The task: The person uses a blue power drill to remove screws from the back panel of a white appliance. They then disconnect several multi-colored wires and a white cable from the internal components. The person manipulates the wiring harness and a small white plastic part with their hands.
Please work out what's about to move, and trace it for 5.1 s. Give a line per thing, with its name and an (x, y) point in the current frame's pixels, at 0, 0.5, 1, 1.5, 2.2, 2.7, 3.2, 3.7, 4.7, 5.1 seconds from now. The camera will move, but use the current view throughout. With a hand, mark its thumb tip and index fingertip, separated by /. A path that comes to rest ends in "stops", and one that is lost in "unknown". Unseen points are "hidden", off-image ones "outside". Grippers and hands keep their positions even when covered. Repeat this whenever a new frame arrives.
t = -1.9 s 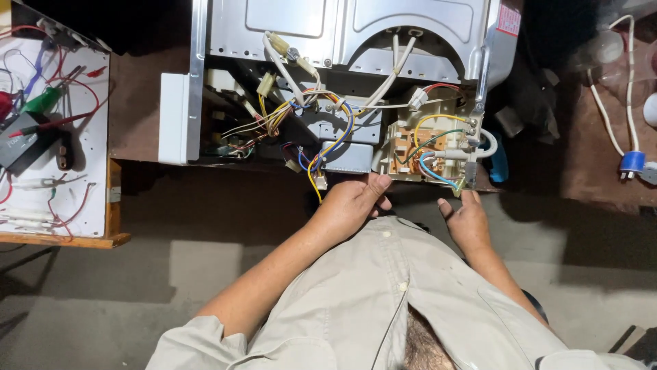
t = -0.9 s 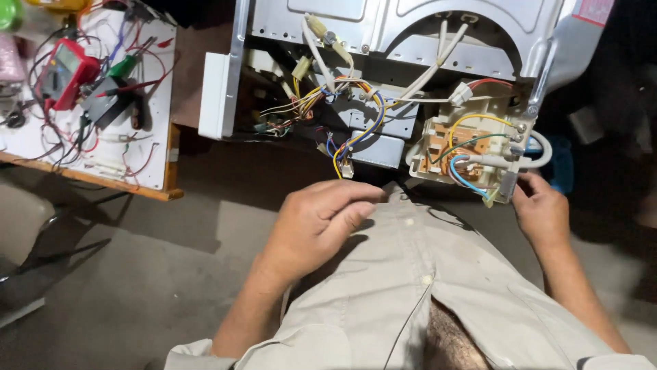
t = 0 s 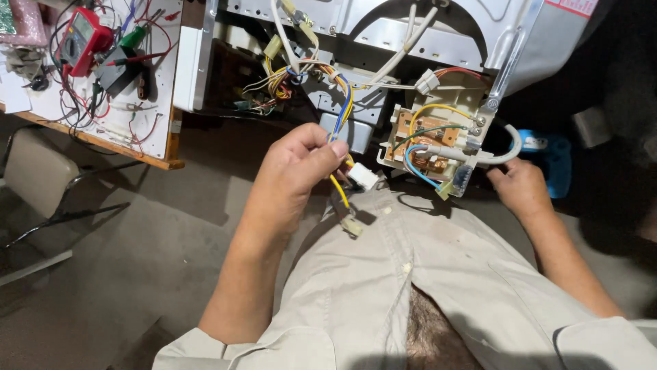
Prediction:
multi-colored wiring harness: (342, 116) (358, 119) (379, 105) (373, 114) (365, 123) (363, 116) (333, 74) stops
left hand: (344, 148)/(336, 162) (360, 127)/(380, 147) (389, 118)/(399, 137) (386, 130)/(393, 153) (392, 145)/(407, 125) (366, 117)/(366, 114) (403, 113)/(387, 122) (397, 115)/(380, 127) (400, 110)/(395, 113) (402, 109)/(405, 105)
right hand: (491, 171)/(494, 170) (503, 162)/(503, 149) (551, 130)/(547, 119) (488, 131)/(489, 107) (436, 153)/(430, 120) (433, 115)/(414, 91) (432, 95)/(427, 68) (446, 82)/(448, 74) (453, 79)/(448, 66) (462, 73)/(452, 68)

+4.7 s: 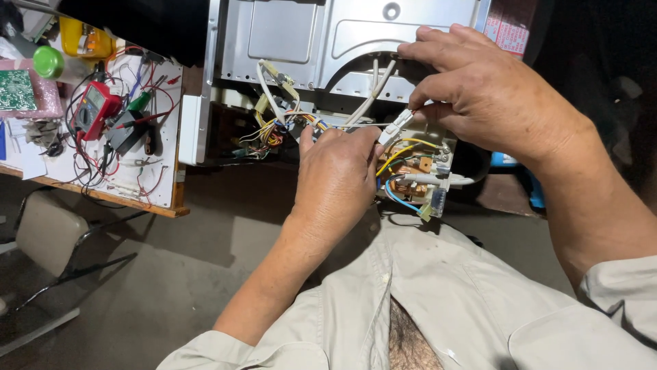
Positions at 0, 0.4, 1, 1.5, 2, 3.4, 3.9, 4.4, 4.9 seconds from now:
multi-colored wiring harness: (319, 124) (319, 125) (315, 123) (313, 122) (314, 123) (315, 124) (320, 125) (304, 120) (297, 118)
white connector with red wires: (403, 118) (408, 116) (410, 117) (411, 117) (411, 119) (408, 131) (409, 131) (405, 123) (407, 111)
left hand: (377, 147)/(374, 151) (379, 146)/(381, 143) (377, 141)/(384, 146) (377, 140)/(379, 160) (384, 148)/(388, 149) (398, 156)/(381, 159) (398, 154)/(383, 161) (400, 148)/(381, 155) (403, 129)/(387, 129)
right hand: (419, 118)/(413, 108) (425, 113)/(416, 109) (427, 119)/(417, 114) (420, 113)/(420, 110) (419, 121)/(421, 117) (419, 128)/(419, 128) (418, 127)/(418, 132) (411, 117)/(406, 118) (425, 154)/(419, 137)

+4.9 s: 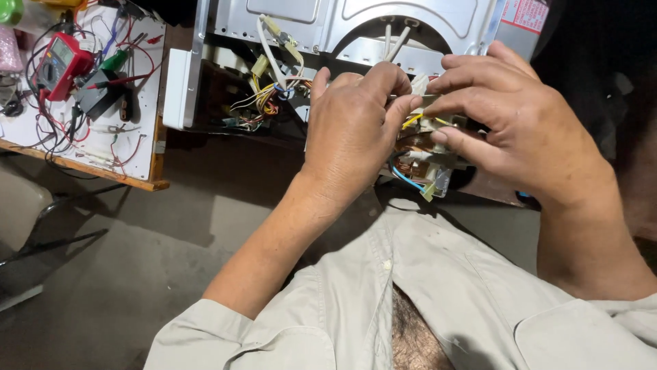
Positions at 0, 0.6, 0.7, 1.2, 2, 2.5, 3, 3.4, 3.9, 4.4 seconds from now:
multi-colored wiring harness: (303, 82) (302, 82) (302, 82) (301, 82) (299, 80) (301, 81) (313, 85) (319, 89) stops
left hand: (416, 101)/(398, 101) (408, 126)/(402, 119) (408, 120)/(405, 112) (406, 114)/(403, 107) (409, 124)/(405, 103) (419, 122)/(417, 99) (407, 107)/(410, 113) (433, 113)/(416, 114) (428, 112)/(411, 118) (425, 122)/(413, 121)
right hand: (436, 130)/(432, 112) (450, 123)/(445, 116) (446, 132)/(445, 117) (425, 145)/(428, 133) (436, 119)/(438, 128) (437, 133)/(432, 129) (443, 129)/(434, 129) (446, 125)/(433, 127) (468, 113)/(450, 123) (558, 145)/(535, 146)

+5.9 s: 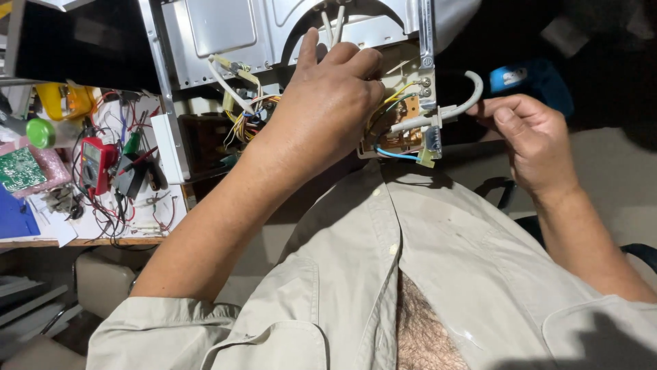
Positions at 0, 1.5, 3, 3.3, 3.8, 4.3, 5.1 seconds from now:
left hand: (355, 102)/(358, 110) (361, 95)/(370, 92) (366, 93)/(357, 110) (371, 92)/(359, 111) (369, 100)/(357, 118) (367, 89)/(357, 113) (370, 89)/(359, 107)
right hand: (494, 110)/(481, 107) (484, 107)/(473, 111) (479, 111)/(467, 112) (473, 110)/(463, 112) (476, 110)/(466, 112) (480, 112)/(471, 114) (483, 112)/(475, 115)

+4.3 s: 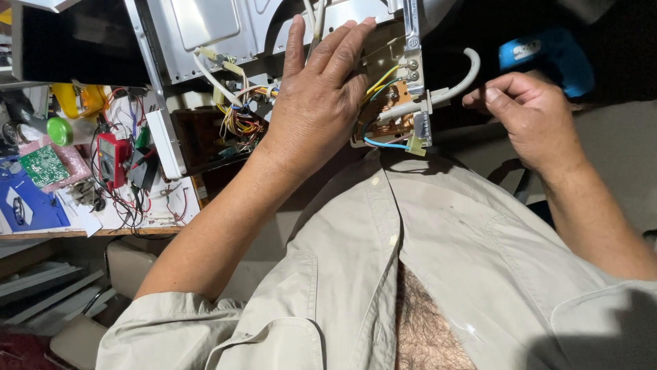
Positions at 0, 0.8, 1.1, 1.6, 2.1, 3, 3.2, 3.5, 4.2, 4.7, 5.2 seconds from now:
multi-colored wiring harness: (265, 90) (263, 90) (265, 91) (265, 91) (324, 110) (326, 101) (332, 96) (330, 100) (316, 101) (314, 97) (306, 106)
left hand: (356, 72)/(346, 99) (359, 72)/(349, 92) (359, 75)/(349, 96) (361, 84)/(343, 107) (321, 121)/(318, 83) (350, 135)/(349, 135) (359, 127)/(353, 134) (350, 122)/(344, 131) (345, 136)/(344, 124) (335, 150)/(335, 126) (341, 161)/(332, 140)
right hand: (483, 91)/(473, 94) (487, 91)/(478, 95) (484, 90)/(475, 94) (479, 88)/(469, 91) (477, 87)/(467, 91) (478, 93)/(473, 90) (475, 93)/(469, 90) (471, 101)/(463, 99) (474, 135)/(470, 142) (437, 171)/(437, 161) (411, 133)/(414, 137)

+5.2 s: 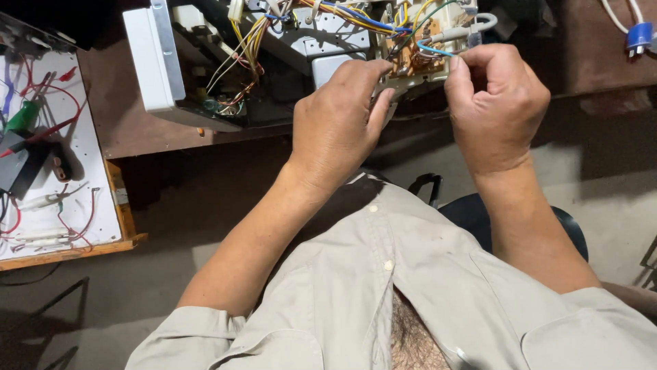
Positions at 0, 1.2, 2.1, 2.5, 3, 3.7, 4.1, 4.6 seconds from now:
grey-white power cable stub: (469, 31) outside outside outside (452, 11) (451, 12) stops
left hand: (388, 93)/(386, 66) (440, 53)/(451, 33) (447, 56)/(446, 50) (443, 55)/(442, 54) (446, 59)/(444, 59) stops
right hand: (461, 61)/(464, 64) outside/(504, 4) outside outside (477, 2)/outside (475, 4)/outside stops

